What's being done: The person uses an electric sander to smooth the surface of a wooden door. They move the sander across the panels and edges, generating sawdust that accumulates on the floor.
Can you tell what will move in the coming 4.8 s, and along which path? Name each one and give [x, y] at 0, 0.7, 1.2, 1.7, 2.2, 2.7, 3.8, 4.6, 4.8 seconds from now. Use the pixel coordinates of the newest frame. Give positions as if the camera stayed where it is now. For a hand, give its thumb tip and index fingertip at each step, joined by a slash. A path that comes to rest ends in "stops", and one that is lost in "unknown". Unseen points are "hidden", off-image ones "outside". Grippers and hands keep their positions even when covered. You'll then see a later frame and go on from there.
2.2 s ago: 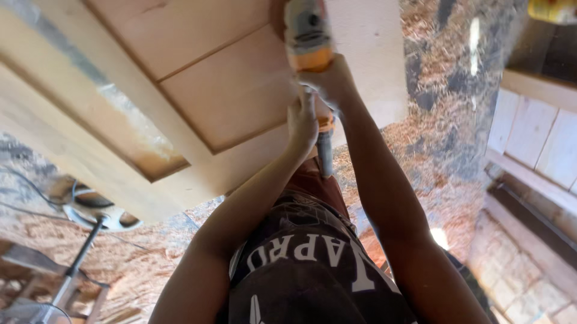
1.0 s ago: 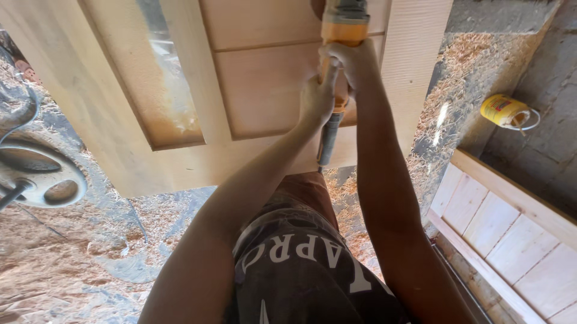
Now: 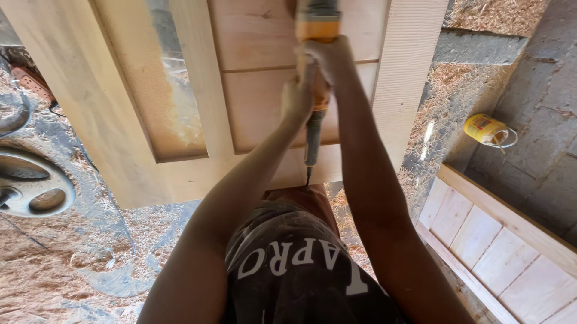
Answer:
orange electric disc sander: [317, 50] [357, 92] [451, 214] outside outside [466, 100] outside outside outside
black power cord: hidden [74, 125] [74, 125] [350, 184] [284, 203] [210, 113] [163, 131] stops
left hand: [311, 61]/[315, 87] [349, 111]/[346, 118] [340, 225]/[329, 217] [338, 200]/[328, 192] [191, 236]/[179, 244] [136, 104]/[121, 93] outside outside/[369, 19] outside
right hand: [299, 49]/[303, 44] [339, 99]/[343, 84] [452, 211]/[451, 194] outside outside [464, 97]/[459, 69] outside outside outside

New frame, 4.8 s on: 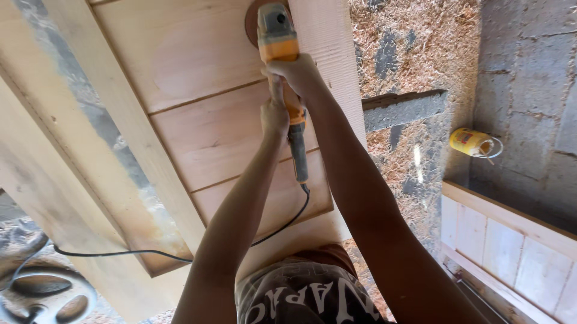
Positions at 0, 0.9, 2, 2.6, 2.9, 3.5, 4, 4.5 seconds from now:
orange electric disc sander: [284, 72] [290, 92] [192, 138] [159, 70] [166, 75] [193, 134] [184, 75] [281, 79]
left hand: [275, 77]/[295, 100] [284, 99]/[299, 114] [185, 145]/[223, 149] [148, 77]/[196, 88] [155, 79]/[202, 96] [183, 144]/[223, 143] [175, 85]/[218, 95] [273, 89]/[293, 109]
right hand: [269, 68]/[269, 67] [276, 93]/[276, 87] [168, 146]/[172, 141] [132, 74]/[137, 72] [141, 77]/[144, 73] [175, 143]/[176, 132] [164, 79]/[170, 73] [266, 82]/[268, 79]

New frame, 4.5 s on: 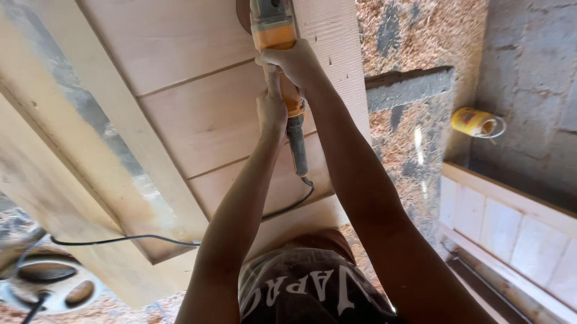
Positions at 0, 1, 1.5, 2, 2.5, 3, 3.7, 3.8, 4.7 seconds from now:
orange electric disc sander: [279, 59] [278, 53] [279, 62] [290, 88] [229, 103] [272, 78] [174, 88] [192, 80] [170, 35]
left hand: [271, 69]/[293, 92] [268, 60]/[287, 78] [270, 69]/[289, 87] [283, 97]/[300, 113] [219, 115]/[250, 121] [272, 91]/[286, 107] [162, 104]/[206, 104] [182, 95]/[223, 101] [154, 47]/[201, 60]
right hand: [263, 62]/[266, 59] [260, 54]/[267, 49] [262, 62]/[267, 60] [274, 89]/[276, 83] [208, 112]/[212, 103] [254, 84]/[259, 74] [155, 96]/[163, 89] [171, 91]/[177, 81] [138, 39]/[144, 29]

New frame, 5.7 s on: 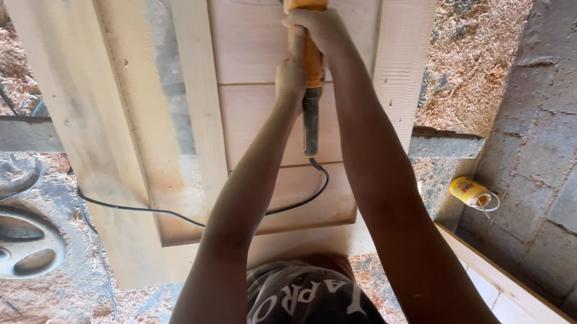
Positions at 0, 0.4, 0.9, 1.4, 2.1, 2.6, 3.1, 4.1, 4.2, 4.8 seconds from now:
orange electric disc sander: [308, 31] [251, 47] [263, 124] [319, 114] [460, 281] [555, 323] outside outside outside [511, 176]
black power cord: [162, 212] [162, 212] [162, 212] [162, 212] [162, 212] [258, 228] [285, 198] [398, 273] [408, 280] [360, 239]
left hand: [298, 30]/[316, 62] [243, 54]/[274, 77] [251, 130]/[278, 139] [316, 123]/[319, 139] [305, 280]/[306, 267] [243, 264]/[256, 256] [200, 254]/[207, 253] unknown
right hand: [287, 20]/[290, 20] [231, 47]/[236, 45] [242, 129]/[247, 119] [307, 109]/[308, 109] [464, 276]/[460, 262] outside/[570, 303] outside outside outside [507, 181]/[487, 175]

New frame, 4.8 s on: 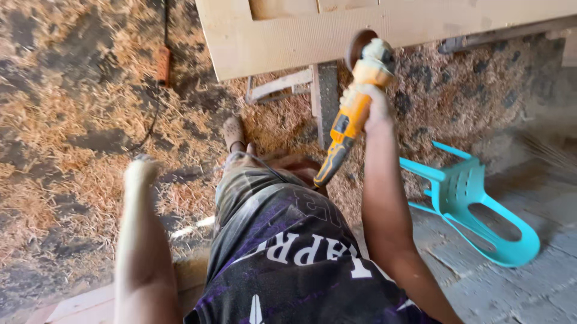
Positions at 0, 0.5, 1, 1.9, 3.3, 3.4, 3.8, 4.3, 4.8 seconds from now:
orange electric disc sander: [361, 99] [292, 86] [377, 61] [295, 60] [377, 51] [374, 46] [304, 51] [271, 70] [376, 49]
black power cord: [150, 131] [178, 154] stops
left hand: [156, 162]/[157, 172] [287, 97]/[307, 103] [373, 65]/[374, 85] [290, 66]/[306, 82] [372, 51]/[366, 80] [368, 49]/[362, 78] [296, 56]/[310, 75] [262, 80]/[279, 83] [373, 54]/[368, 80]
right hand: [362, 89]/[352, 87] [283, 86]/[282, 76] [369, 57]/[366, 53] [279, 55]/[280, 53] [368, 40]/[365, 40] [365, 37]/[362, 38] [292, 46]/[292, 46] [260, 68]/[259, 60] [368, 42]/[365, 43]

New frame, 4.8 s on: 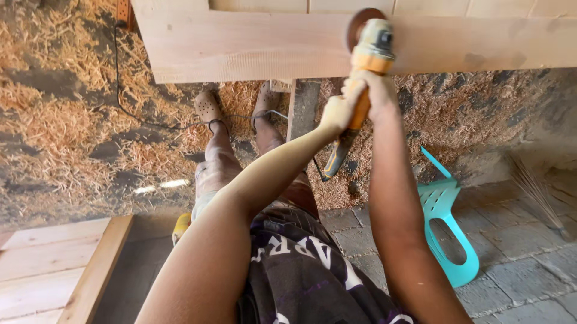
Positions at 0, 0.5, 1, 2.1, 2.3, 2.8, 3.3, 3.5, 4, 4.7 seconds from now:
orange electric disc sander: [365, 81] [312, 101] [247, 105] [301, 124] [310, 117] [196, 118] [319, 105] [306, 97] [146, 115] outside
left hand: [359, 87]/[351, 106] [306, 106]/[309, 121] [241, 109]/[259, 126] [294, 127]/[298, 139] [302, 123]/[299, 135] [186, 126]/[217, 123] [313, 106]/[306, 124] [299, 99]/[295, 117] [133, 117]/[175, 122] outside
right hand: [355, 75]/[353, 71] [298, 97]/[300, 90] [222, 103]/[227, 96] [287, 121]/[288, 112] [298, 112]/[298, 107] [175, 128]/[181, 117] [308, 97]/[308, 90] [293, 89]/[293, 83] [112, 122]/[117, 108] outside

